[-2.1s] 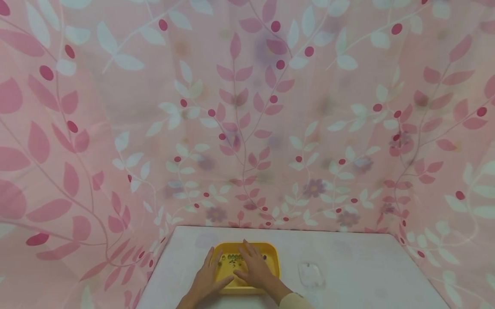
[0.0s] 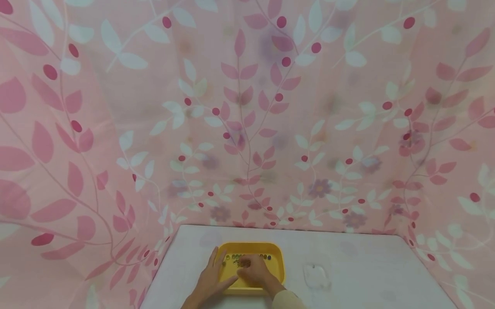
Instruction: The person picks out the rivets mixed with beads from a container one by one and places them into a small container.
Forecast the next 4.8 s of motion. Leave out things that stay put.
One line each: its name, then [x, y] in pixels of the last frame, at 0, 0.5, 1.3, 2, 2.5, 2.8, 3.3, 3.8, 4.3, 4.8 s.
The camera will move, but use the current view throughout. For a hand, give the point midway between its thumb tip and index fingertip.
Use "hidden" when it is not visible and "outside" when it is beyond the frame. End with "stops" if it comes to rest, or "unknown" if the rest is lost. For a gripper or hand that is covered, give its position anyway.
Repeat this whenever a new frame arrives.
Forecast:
small metal rivet: [244, 265] [244, 265] [242, 266] [243, 267] [244, 266] [243, 264] [241, 263] [243, 259] [252, 255] [258, 254]
right hand: [236, 268] [239, 267] [239, 271] [240, 272] [241, 270] [240, 270] [238, 265] [244, 261] [251, 256] [256, 255]

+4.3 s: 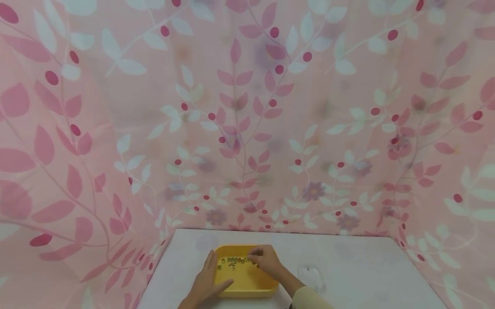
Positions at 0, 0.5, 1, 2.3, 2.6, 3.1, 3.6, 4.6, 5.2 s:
small metal rivet: [247, 257] [253, 255] [265, 248] [298, 252] [305, 253] [311, 254] [314, 258] [315, 264] [314, 265]
right hand: [246, 258] [251, 256] [264, 249] [298, 253] [304, 254] [311, 255] [314, 260] [314, 265] [314, 265]

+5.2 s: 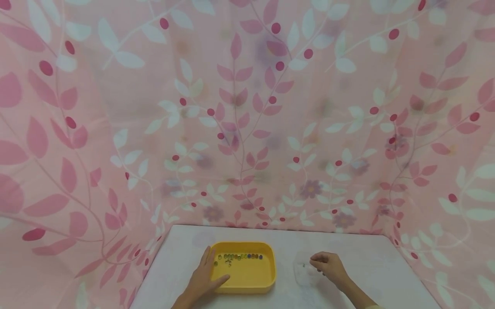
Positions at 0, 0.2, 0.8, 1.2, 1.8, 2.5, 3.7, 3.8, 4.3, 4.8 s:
small metal rivet: [310, 262] [311, 261] [311, 262] [310, 262] [311, 263] [301, 272] stops
right hand: [310, 263] [310, 263] [310, 263] [310, 263] [310, 263] [310, 262] [290, 246] [289, 247] [280, 248] [271, 250]

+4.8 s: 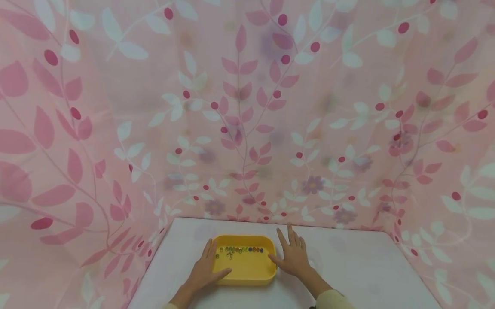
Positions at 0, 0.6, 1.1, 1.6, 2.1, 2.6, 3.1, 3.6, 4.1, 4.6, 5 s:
right hand: [272, 244] [257, 245] [245, 248] [236, 250] [229, 253] [228, 260] [228, 261] [228, 263] [230, 264] stops

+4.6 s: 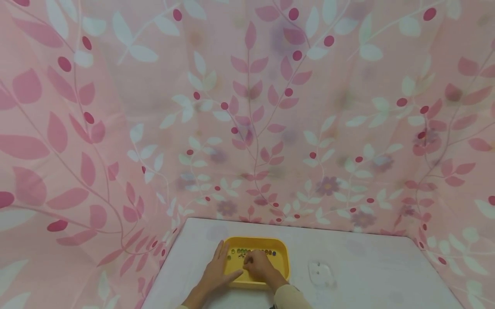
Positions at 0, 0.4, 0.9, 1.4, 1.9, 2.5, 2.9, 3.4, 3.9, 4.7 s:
small metal rivet: [244, 264] [244, 264] [244, 262] [245, 261] [251, 246] [259, 246] [270, 245] [284, 247] [295, 247] [313, 253]
right hand: [242, 268] [242, 269] [241, 267] [242, 262] [248, 248] [257, 245] [268, 246] [281, 247] [293, 248] [312, 253]

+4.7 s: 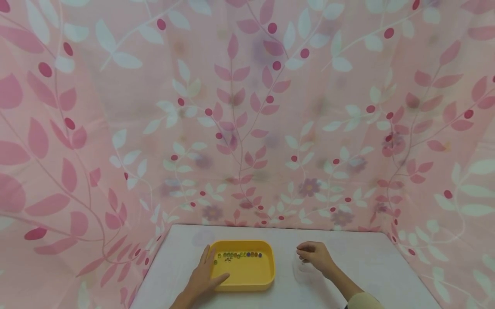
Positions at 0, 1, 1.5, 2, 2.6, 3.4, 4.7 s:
small metal rivet: [297, 251] [307, 257] [308, 258] [307, 259] [307, 265] hidden hidden
right hand: [296, 252] [306, 257] [307, 257] [307, 258] [308, 257] [298, 235] [272, 240]

